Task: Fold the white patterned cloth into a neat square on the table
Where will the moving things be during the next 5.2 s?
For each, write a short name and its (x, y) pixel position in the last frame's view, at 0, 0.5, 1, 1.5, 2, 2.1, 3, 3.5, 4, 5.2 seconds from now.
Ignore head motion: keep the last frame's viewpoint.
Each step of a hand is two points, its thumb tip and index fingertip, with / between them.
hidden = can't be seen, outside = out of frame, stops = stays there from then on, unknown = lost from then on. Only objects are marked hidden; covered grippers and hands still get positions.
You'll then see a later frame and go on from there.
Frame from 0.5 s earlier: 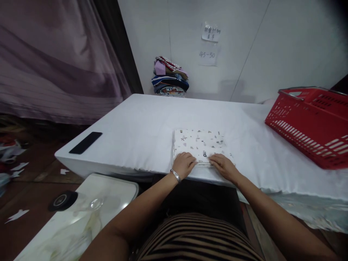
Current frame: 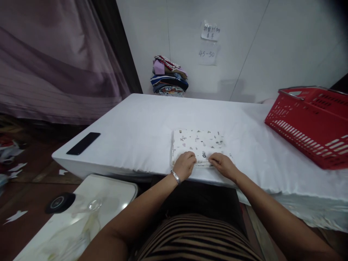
left hand: (194, 161)/(197, 163) (198, 163)/(196, 165) (196, 164)/(198, 165) (197, 164)/(197, 165) (175, 166)/(178, 163) (169, 165)/(171, 164) (172, 164)/(172, 168) (171, 167)/(173, 168) (173, 169)/(173, 171) (178, 160)/(180, 158)
right hand: (210, 160)/(209, 163) (209, 161)/(207, 163) (209, 165)/(204, 161) (206, 163)/(202, 163) (206, 168)/(201, 164) (204, 167)/(198, 164) (177, 162)/(177, 166) (175, 166)/(176, 167) (177, 165)/(177, 168) (184, 173)/(178, 168)

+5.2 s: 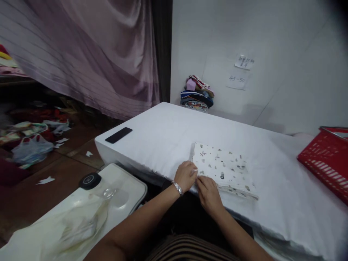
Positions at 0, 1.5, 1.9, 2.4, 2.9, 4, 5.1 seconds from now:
left hand: (196, 171)/(198, 170) (197, 170)/(199, 163) (211, 158)/(205, 149) (207, 161)/(201, 151) (211, 156)/(203, 146) (208, 155)/(200, 146) (209, 169)/(206, 160)
right hand: (200, 188)/(194, 180) (225, 168)/(227, 160) (224, 169)/(227, 161) (228, 160)/(233, 154) (229, 162)/(234, 155) (208, 154)/(210, 147) (228, 175)/(229, 166)

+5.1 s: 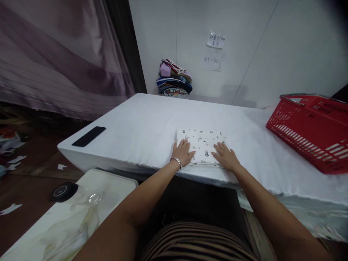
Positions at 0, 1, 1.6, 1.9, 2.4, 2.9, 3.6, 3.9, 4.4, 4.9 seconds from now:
white patterned cloth: (202, 147) (205, 148) (206, 139) (209, 110) (201, 135) stops
left hand: (194, 151)/(191, 143) (182, 146)/(174, 140) (184, 127)/(178, 126) (186, 102)/(177, 102) (183, 132)/(177, 128) (183, 136)/(184, 133) (186, 140)/(187, 141) (184, 139)/(189, 140) (182, 140)/(185, 140) (190, 143)/(191, 138)
right hand: (212, 152)/(212, 145) (227, 148)/(232, 145) (227, 133)/(231, 129) (234, 112)/(242, 107) (222, 137)/(227, 130) (207, 150)/(207, 141) (197, 141)/(195, 142) (196, 143)/(194, 142) stops

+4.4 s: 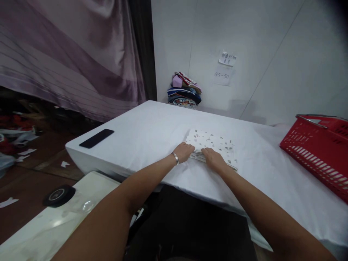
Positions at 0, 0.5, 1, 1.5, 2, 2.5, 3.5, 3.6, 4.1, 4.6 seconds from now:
white patterned cloth: (210, 147) (211, 148) (208, 147) (208, 147) (208, 147) (208, 147) (221, 156) (221, 155) (224, 153) (224, 153)
left hand: (188, 152)/(192, 152) (197, 156)/(199, 150) (198, 161)/(199, 150) (200, 161)/(198, 152) (197, 146)/(192, 139) (196, 146)/(192, 139) (209, 167)/(206, 156) (208, 168)/(206, 157) (198, 164)/(200, 153) (197, 163)/(199, 153)
right hand: (207, 157)/(201, 155) (205, 158)/(200, 156) (233, 175)/(229, 165) (215, 159)/(218, 152) (215, 158)/(217, 152) (220, 146)/(224, 142) (249, 158)/(250, 153) (248, 157)/(248, 152) (204, 174)/(204, 163) (209, 170)/(206, 164)

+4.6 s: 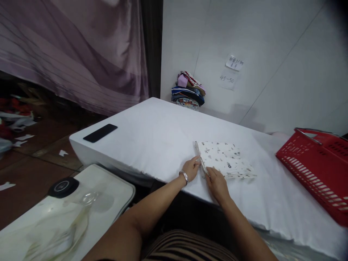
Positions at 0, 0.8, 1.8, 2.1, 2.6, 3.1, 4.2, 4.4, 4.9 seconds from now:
left hand: (197, 166)/(200, 157) (200, 146)/(197, 143) (199, 145)/(196, 144) (200, 151)/(197, 149) (199, 147)/(199, 146) (203, 153)/(203, 148) stops
right hand: (208, 174)/(205, 168) (206, 177)/(203, 169) (204, 177)/(202, 167) (204, 170)/(205, 160) (203, 158)/(205, 151) (209, 147)/(211, 141) (219, 147)/(222, 143) (225, 149)/(228, 145) (242, 159)/(244, 157)

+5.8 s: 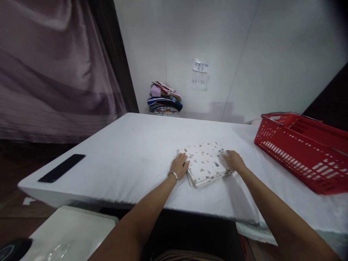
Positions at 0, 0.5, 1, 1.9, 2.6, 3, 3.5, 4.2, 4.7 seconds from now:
left hand: (188, 162)/(188, 156) (185, 160)/(184, 155) (186, 173)/(186, 175) (195, 187)/(196, 187) (194, 185)/(196, 187) (198, 186)/(196, 190) (199, 186)/(196, 189) (197, 187)/(197, 190) (201, 180)/(199, 185)
right hand: (222, 155)/(224, 152) (196, 176)/(193, 168) (201, 184)/(196, 179) (197, 185)/(194, 182) (198, 185)/(194, 182) (200, 179)/(198, 180) (202, 176)/(199, 176) stops

